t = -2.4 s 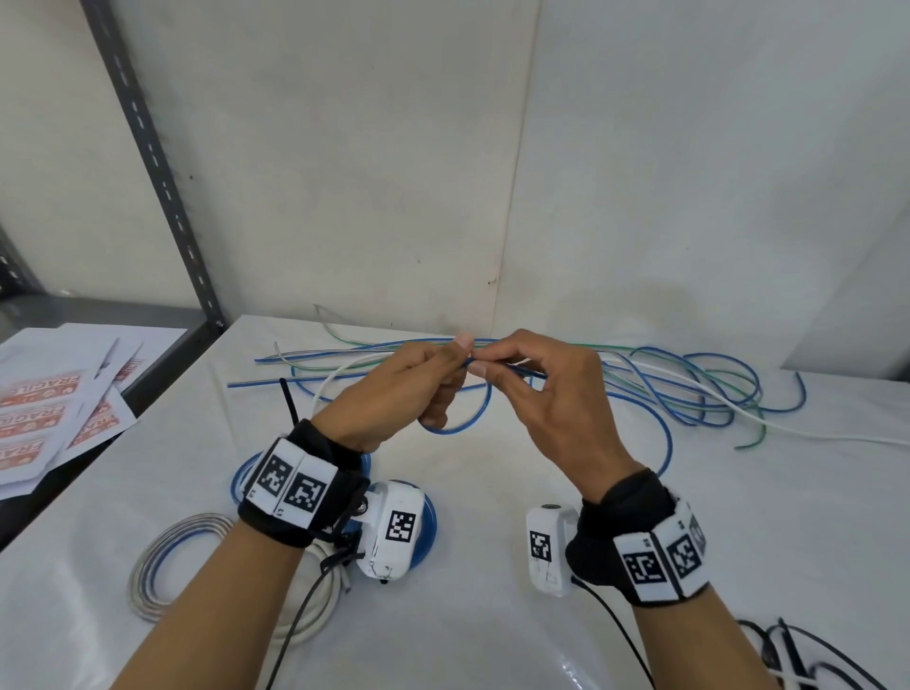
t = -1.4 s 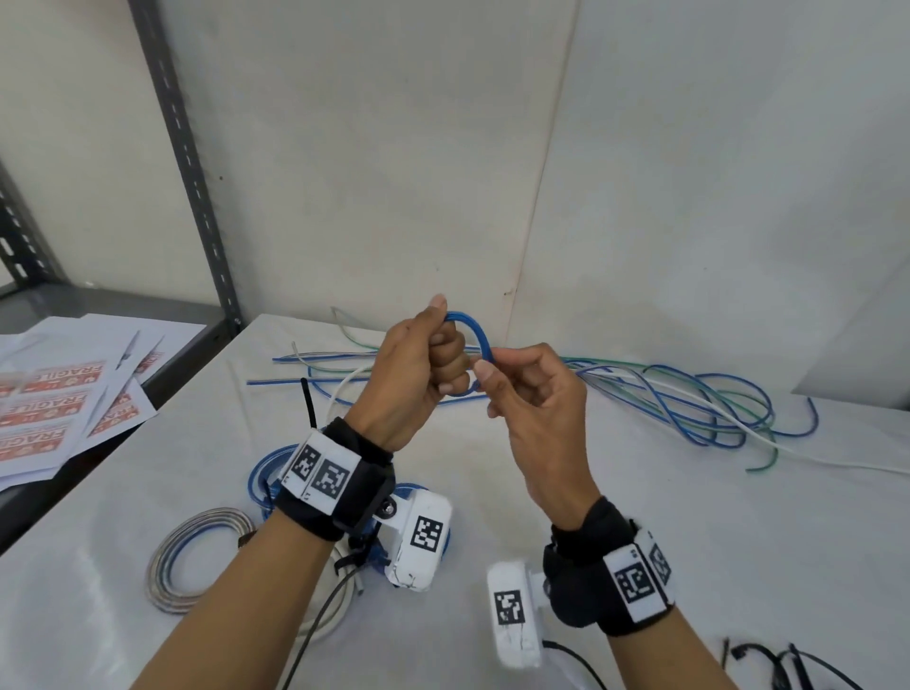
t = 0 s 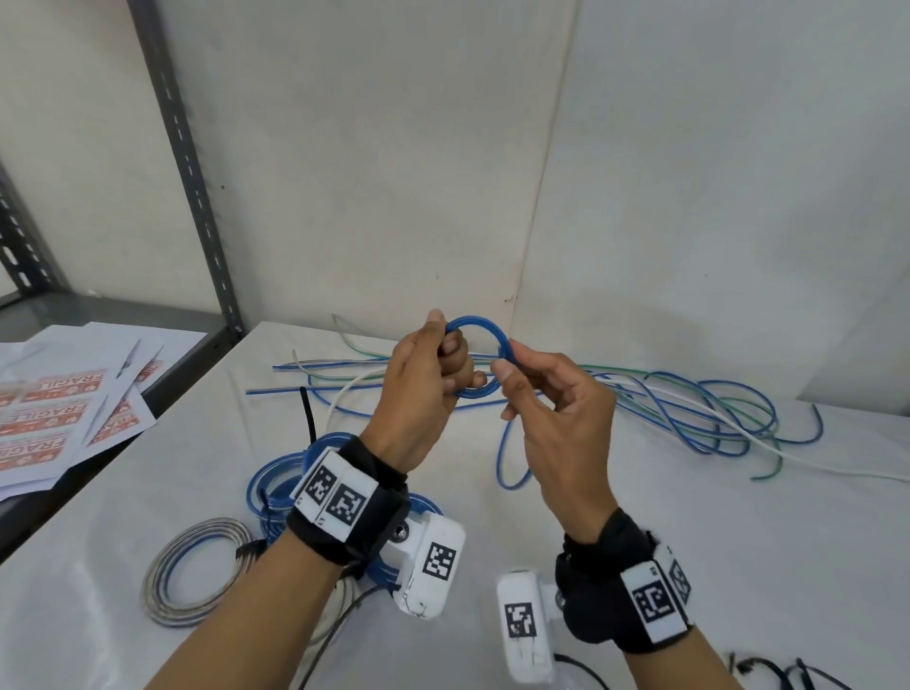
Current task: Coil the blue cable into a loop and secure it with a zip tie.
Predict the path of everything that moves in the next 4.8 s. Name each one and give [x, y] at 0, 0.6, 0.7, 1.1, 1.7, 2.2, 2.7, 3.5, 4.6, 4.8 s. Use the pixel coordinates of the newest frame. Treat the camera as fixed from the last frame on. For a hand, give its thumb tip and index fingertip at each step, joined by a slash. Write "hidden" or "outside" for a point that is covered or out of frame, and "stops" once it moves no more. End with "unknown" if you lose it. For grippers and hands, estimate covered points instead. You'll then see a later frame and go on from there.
blue cable: [478, 356] [475, 380] [470, 370] [502, 372] [499, 377] [492, 378] [505, 366] [459, 357] [476, 375] [461, 357]
left hand: [437, 312]/[446, 353] [452, 316]/[441, 363] [434, 304]/[424, 350] [480, 329]/[487, 373] [478, 355]/[482, 360] [478, 360]/[477, 343] [479, 333]/[486, 338] [427, 299]/[421, 348] [450, 313]/[442, 357] [420, 304]/[426, 349]
right hand: [505, 367]/[508, 347] [512, 367]/[499, 346] [507, 369]/[505, 362] [534, 360]/[532, 350] [540, 356]/[533, 351] [531, 362]/[519, 346] [543, 351]/[543, 346] [504, 369]/[500, 356] [521, 359]/[519, 359] [511, 364]/[502, 348]

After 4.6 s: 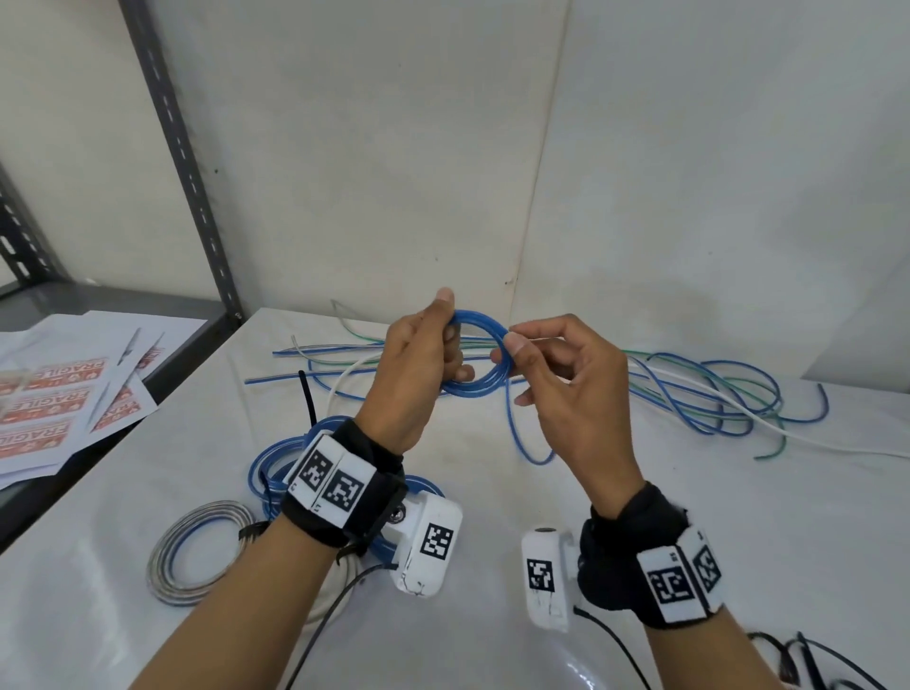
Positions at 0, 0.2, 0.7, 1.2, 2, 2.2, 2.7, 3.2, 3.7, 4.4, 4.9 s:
blue cable: [473, 354] [458, 336] [490, 391] [452, 335] [462, 338] [463, 334] [490, 377] [469, 338] [479, 357] [489, 383] [466, 329]
left hand: [446, 291]/[438, 336] [415, 283]/[422, 328] [474, 313]/[480, 373] [404, 278]/[408, 322] [436, 276]/[434, 333] [422, 281]/[433, 334] [471, 309]/[463, 356] [426, 301]/[441, 337] [453, 293]/[447, 341] [480, 318]/[478, 380] [425, 276]/[434, 327]
right hand: [519, 336]/[516, 337] [508, 342]/[499, 326] [506, 362]/[488, 340] [495, 348]/[501, 343] [529, 335]/[519, 323] [501, 343]/[502, 320] [527, 345]/[509, 326] [507, 342]/[513, 307] [534, 338]/[522, 317] [516, 347]/[507, 334] [514, 339]/[515, 315]

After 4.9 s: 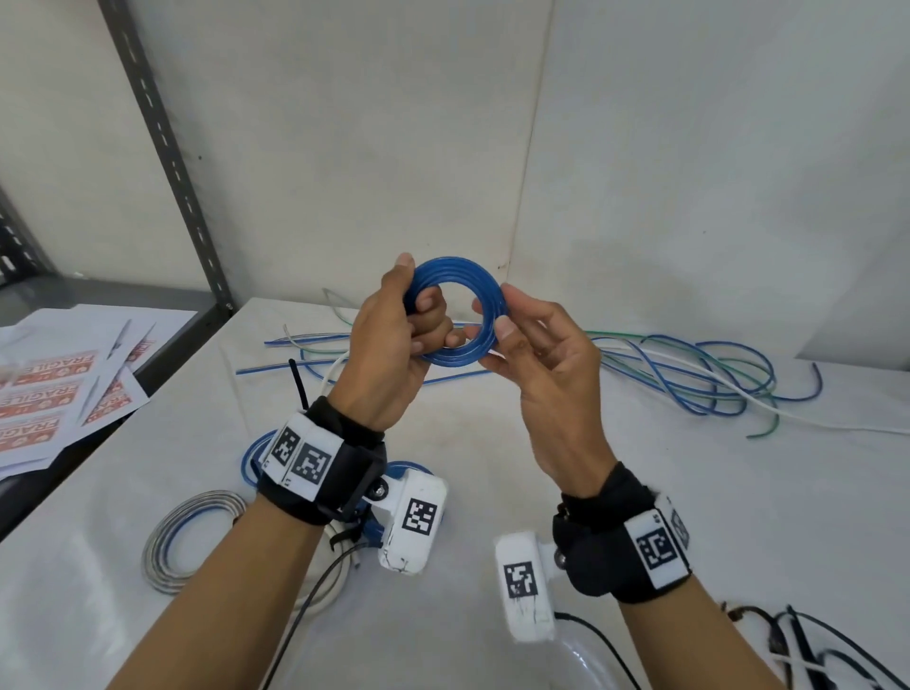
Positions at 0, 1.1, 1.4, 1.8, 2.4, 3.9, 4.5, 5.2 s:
blue cable: [455, 312] [476, 353] [476, 361] [535, 387] [687, 484] [532, 390] [463, 365] [468, 355]
white zip tie: hidden hidden hidden hidden hidden [623, 393] [498, 340] [485, 328]
left hand: [412, 258]/[422, 310] [470, 288]/[462, 341] [474, 302]/[469, 354] [546, 356]/[542, 385] [702, 408]/[685, 462] [523, 346]/[528, 374] [455, 319]/[461, 352] [471, 300]/[475, 317]
right hand: [504, 321]/[505, 296] [520, 326]/[509, 311] [501, 356]/[517, 340] [565, 374]/[578, 357] [726, 465]/[735, 443] [652, 406]/[623, 401] [495, 348]/[483, 355] [501, 335]/[476, 375]

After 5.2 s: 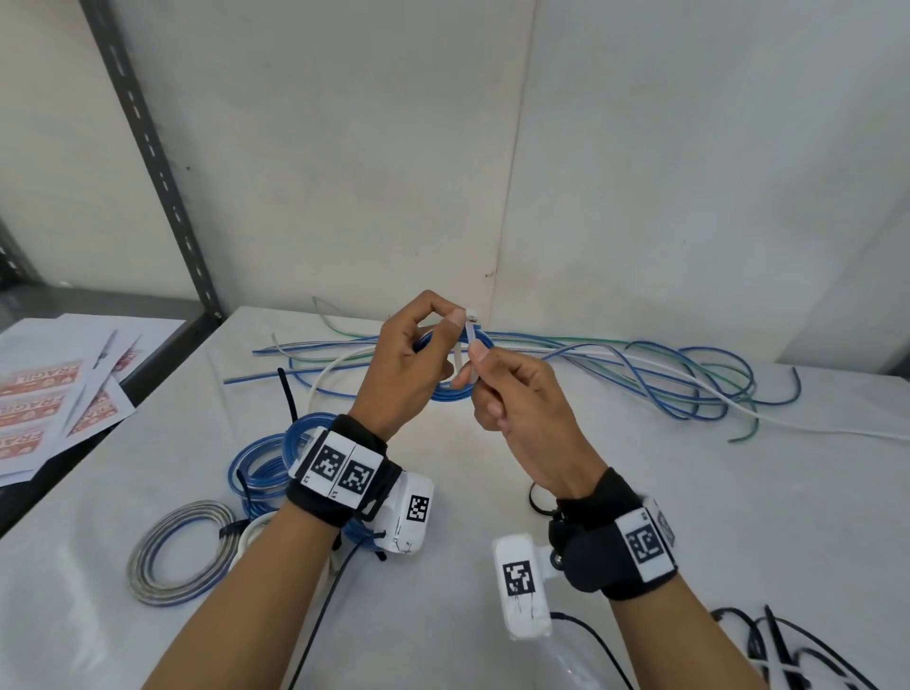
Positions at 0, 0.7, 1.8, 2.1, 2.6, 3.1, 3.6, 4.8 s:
blue cable: [452, 364] [458, 365] [467, 368] [480, 385] [509, 434] [510, 436] [514, 435] [171, 412]
white zip tie: [468, 339] [478, 333] [491, 346] [492, 350] [539, 375] [546, 371] [552, 366] [244, 337]
left hand: [454, 310]/[458, 327] [462, 313]/[463, 330] [477, 334]/[478, 353] [483, 337]/[481, 357] [525, 380]/[506, 408] [535, 390]/[513, 417] [532, 390]/[512, 410] [185, 442]/[220, 394]
right hand: [482, 345]/[459, 385] [495, 342]/[477, 385] [506, 336]/[494, 377] [509, 334]/[499, 343] [558, 339]/[552, 337] [570, 333]/[562, 334] [586, 318]/[578, 321] [239, 268]/[246, 291]

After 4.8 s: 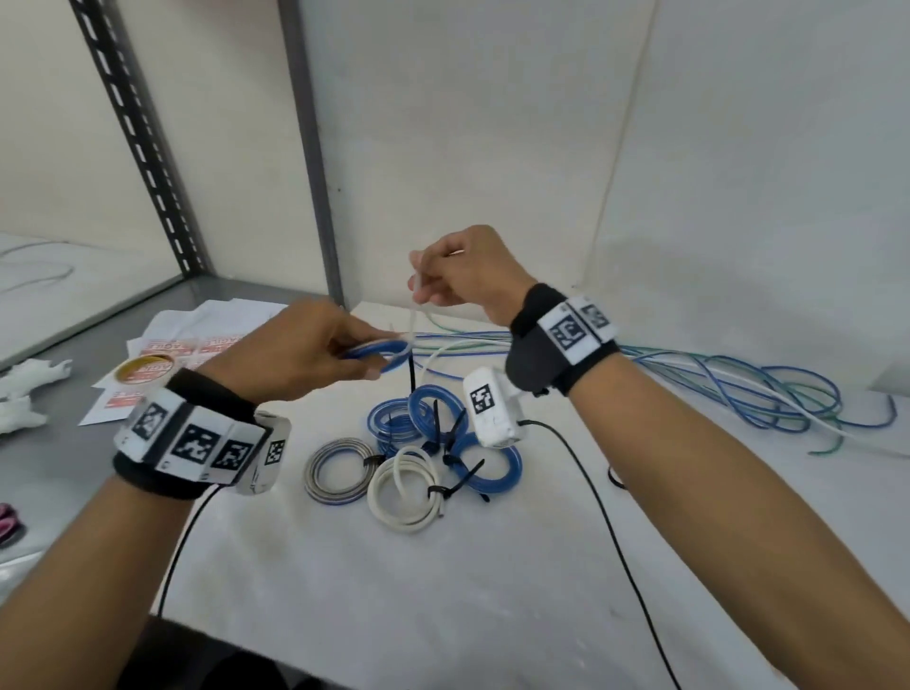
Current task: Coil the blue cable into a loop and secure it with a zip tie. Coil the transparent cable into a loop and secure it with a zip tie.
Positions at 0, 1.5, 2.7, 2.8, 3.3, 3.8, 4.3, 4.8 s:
blue cable: [375, 353] [374, 424] stops
transparent cable with blue stripe: hidden [541, 352] [661, 238] [666, 221] [601, 287] [612, 316] [588, 313] [587, 353]
left hand: [379, 375]/[400, 346] [544, 370]/[532, 355] [534, 212]/[545, 243] [527, 209]/[538, 241] [513, 226]/[530, 254] [557, 276]/[576, 274] [552, 284]/[563, 286] [578, 336]/[586, 328]
right hand: [416, 261]/[420, 278] [562, 371]/[551, 377] [790, 203]/[774, 220] [821, 194]/[791, 197] [700, 293]/[693, 306] [665, 308]/[660, 307] [633, 319]/[635, 306] [607, 336]/[600, 316]

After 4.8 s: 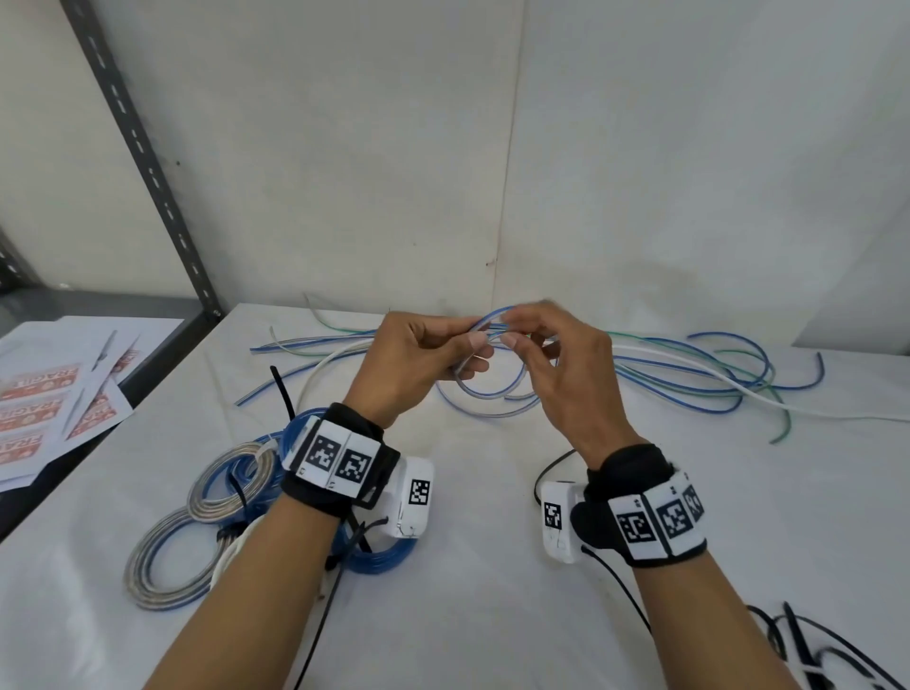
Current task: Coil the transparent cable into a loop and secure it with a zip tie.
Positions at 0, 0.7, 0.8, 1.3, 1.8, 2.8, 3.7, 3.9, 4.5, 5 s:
transparent cable with blue stripe: [491, 359] [478, 363] [477, 358] [475, 338] [474, 376] [468, 351] [463, 342] [475, 380] [459, 337] [471, 364]
left hand: [478, 338]/[487, 325] [469, 356]/[472, 344] [464, 345]/[467, 332] [456, 322]/[456, 309] [470, 303]/[464, 363] [444, 299]/[451, 344] [422, 275]/[444, 323] [470, 313]/[468, 371] [434, 274]/[433, 324] [452, 297]/[452, 349]
right hand: [513, 334]/[501, 310] [507, 329]/[501, 326] [510, 324]/[503, 319] [505, 323]/[505, 303] [486, 345]/[473, 330] [496, 338]/[489, 327] [496, 318]/[489, 306] [487, 344]/[476, 336] [490, 320]/[492, 305] [497, 330]/[483, 319]

